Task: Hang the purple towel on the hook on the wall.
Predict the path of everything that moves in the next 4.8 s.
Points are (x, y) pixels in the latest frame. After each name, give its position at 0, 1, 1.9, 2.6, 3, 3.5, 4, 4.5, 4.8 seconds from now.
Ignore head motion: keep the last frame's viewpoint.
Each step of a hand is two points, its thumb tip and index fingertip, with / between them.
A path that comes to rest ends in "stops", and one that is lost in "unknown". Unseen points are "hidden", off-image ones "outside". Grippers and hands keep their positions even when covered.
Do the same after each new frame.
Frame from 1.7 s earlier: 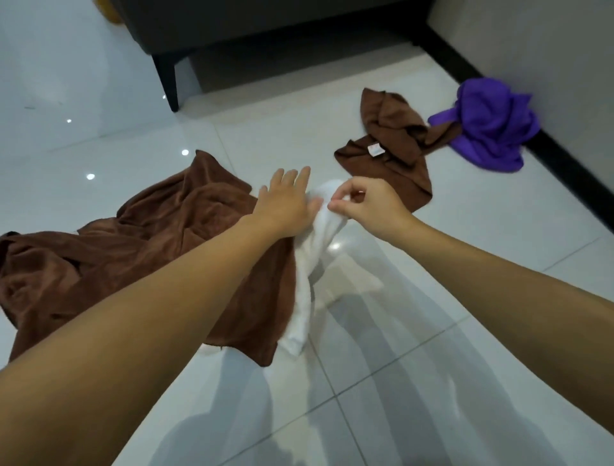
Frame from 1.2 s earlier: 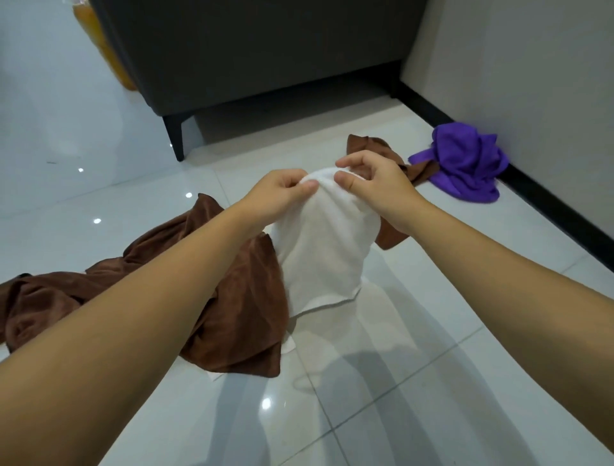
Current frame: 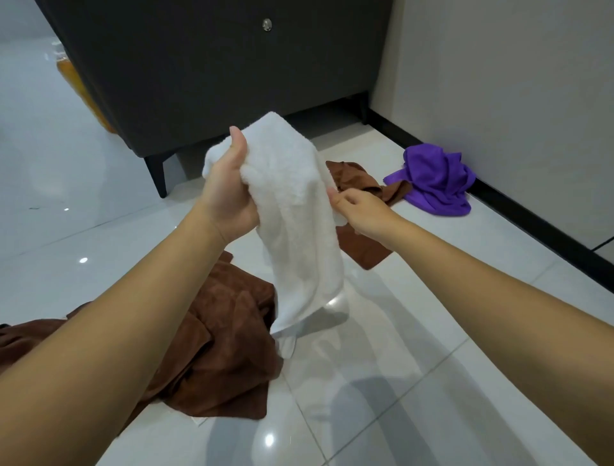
white towel: (293, 216) (292, 238) (272, 198) (261, 176) (261, 176) (258, 175) (264, 185) (265, 196) (266, 188)
left hand: (237, 128)/(283, 142) (253, 158)/(249, 174) (167, 115)/(134, 105) (130, 111)/(117, 102) (125, 98)/(107, 80) (113, 91)/(96, 84) (138, 121)/(126, 110) (145, 124)/(131, 118) (141, 121)/(130, 111)
right hand: (323, 186)/(339, 215) (327, 174)/(315, 189) (347, 109)/(355, 108) (365, 73)/(359, 69) (368, 74)/(368, 63) (379, 83)/(376, 66) (376, 77)/(369, 73) (375, 101)/(371, 100) (376, 95)/(374, 93)

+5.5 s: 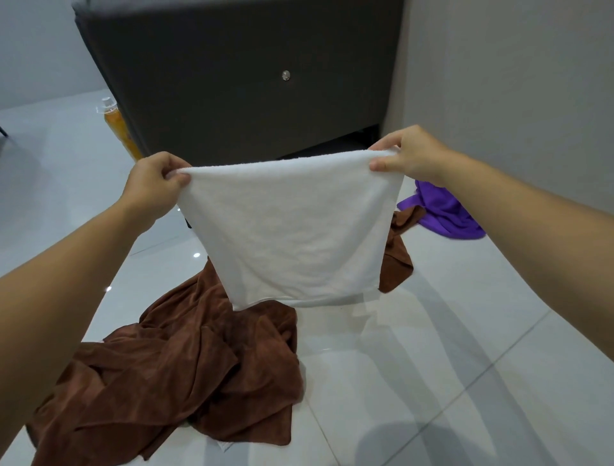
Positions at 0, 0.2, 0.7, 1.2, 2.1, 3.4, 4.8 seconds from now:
white towel: (296, 227) (301, 228) (273, 149) hidden hidden hidden hidden
left hand: (188, 169)/(188, 164) (210, 176)/(207, 173) (169, 89)/(162, 94) unknown
right hand: (368, 162)/(367, 151) (371, 157)/(373, 159) (365, 73)/(375, 82) unknown

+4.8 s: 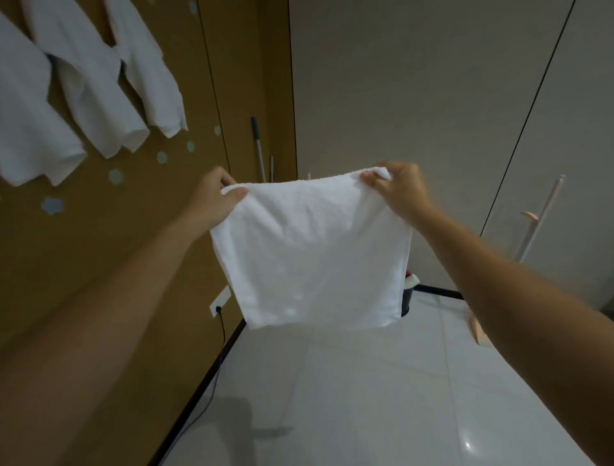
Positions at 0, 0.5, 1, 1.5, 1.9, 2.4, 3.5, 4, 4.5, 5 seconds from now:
white towel: (317, 252) (322, 183) (270, 146) (255, 125) (249, 116) (217, 93) (181, 79) stops
left hand: (245, 184)/(235, 187) (262, 143)/(271, 141) (227, 107)/(237, 110) (230, 101)/(221, 97) (214, 77)/(212, 87) (181, 45)/(178, 42) (152, 22)/(144, 10) (165, 32)/(155, 39) (159, 38)/(156, 43) (157, 40)/(152, 40)
right hand: (363, 172)/(367, 182) (341, 130)/(338, 132) (286, 105)/(283, 102) (256, 101)/(254, 101) (234, 83)/(240, 85) (206, 53)/(204, 45) (165, 18)/(153, 7) (168, 26)/(165, 27) (167, 31)/(175, 39) (169, 30)/(173, 34)

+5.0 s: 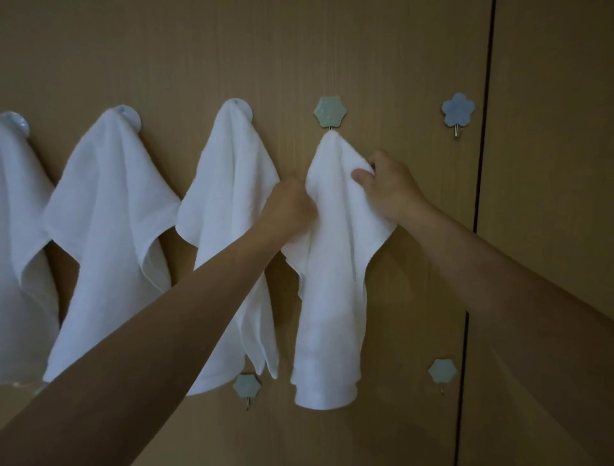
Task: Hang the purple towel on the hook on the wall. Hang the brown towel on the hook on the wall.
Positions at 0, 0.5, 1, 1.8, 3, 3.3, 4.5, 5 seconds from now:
white towel: (332, 266) (340, 267) (340, 264) (355, 257) hidden hidden hidden hidden
left hand: (304, 189)/(304, 188) (328, 186)/(312, 178) (351, 228)/(326, 192) (331, 424)/(290, 354) unknown
right hand: (353, 166)/(364, 173) (348, 182)/(362, 201) (358, 212)/(373, 215) (335, 411)/(342, 336) unknown

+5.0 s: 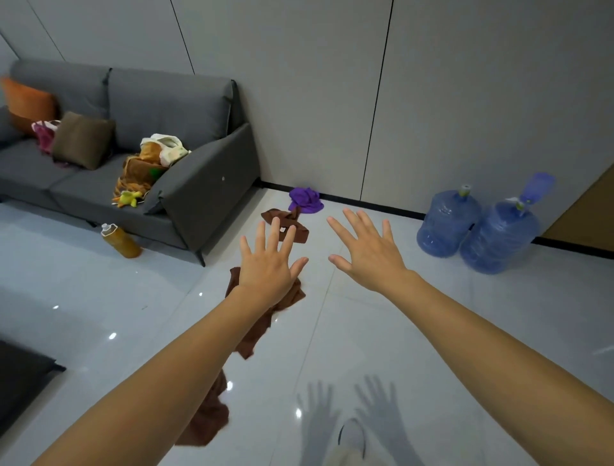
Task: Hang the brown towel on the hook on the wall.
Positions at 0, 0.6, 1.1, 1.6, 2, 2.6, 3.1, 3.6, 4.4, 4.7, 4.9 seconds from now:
purple towel: (305, 200) (305, 200) (305, 200) (305, 200) (305, 200) (305, 200) (305, 200) (303, 194) (295, 193) stops
left hand: (308, 256)/(293, 222) (322, 140)/(311, 125) (314, 107)/(304, 99) (314, 108)/(303, 105) (305, 126)/(295, 122) (309, 193)/(301, 189) (304, 193)/(296, 190) (302, 188)/(301, 189) (294, 179)/(295, 181) (289, 194)/(286, 197) (282, 195)/(279, 197)
right hand: (328, 252)/(331, 212) (335, 142)/(335, 118) (323, 109)/(322, 92) (322, 113)/(317, 101) (310, 132)/(307, 122) (313, 196)/(309, 190) (308, 194)/(308, 191) (299, 179)/(300, 176) (301, 173)/(298, 176) (303, 169)/(303, 174) (307, 169)/(308, 173)

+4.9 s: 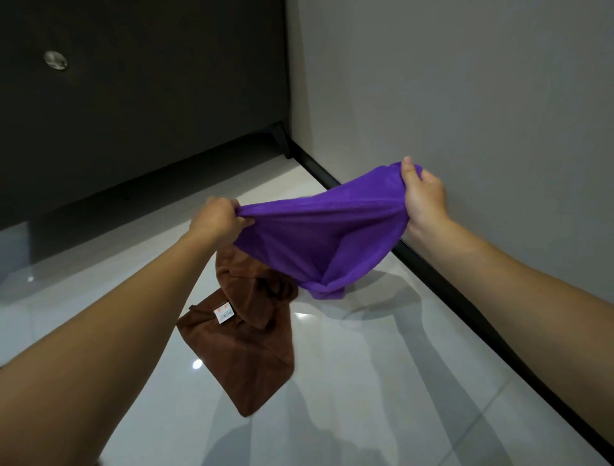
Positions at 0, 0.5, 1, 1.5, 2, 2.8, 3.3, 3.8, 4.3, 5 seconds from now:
purple towel: (331, 231) (306, 168) (293, 173) (286, 170) (273, 170) (264, 130) outside hidden hidden hidden
left hand: (252, 215)/(244, 218) (209, 116)/(208, 123) (170, 89)/(167, 83) (169, 93)/(155, 78) (133, 83)/(114, 54) (116, 65)/(122, 52) unknown
right hand: (404, 159)/(396, 176) (392, 121)/(389, 106) (381, 100)/(376, 87) (381, 76)/(379, 97) (379, 69)/(391, 59) (369, 26)/(366, 33) unknown

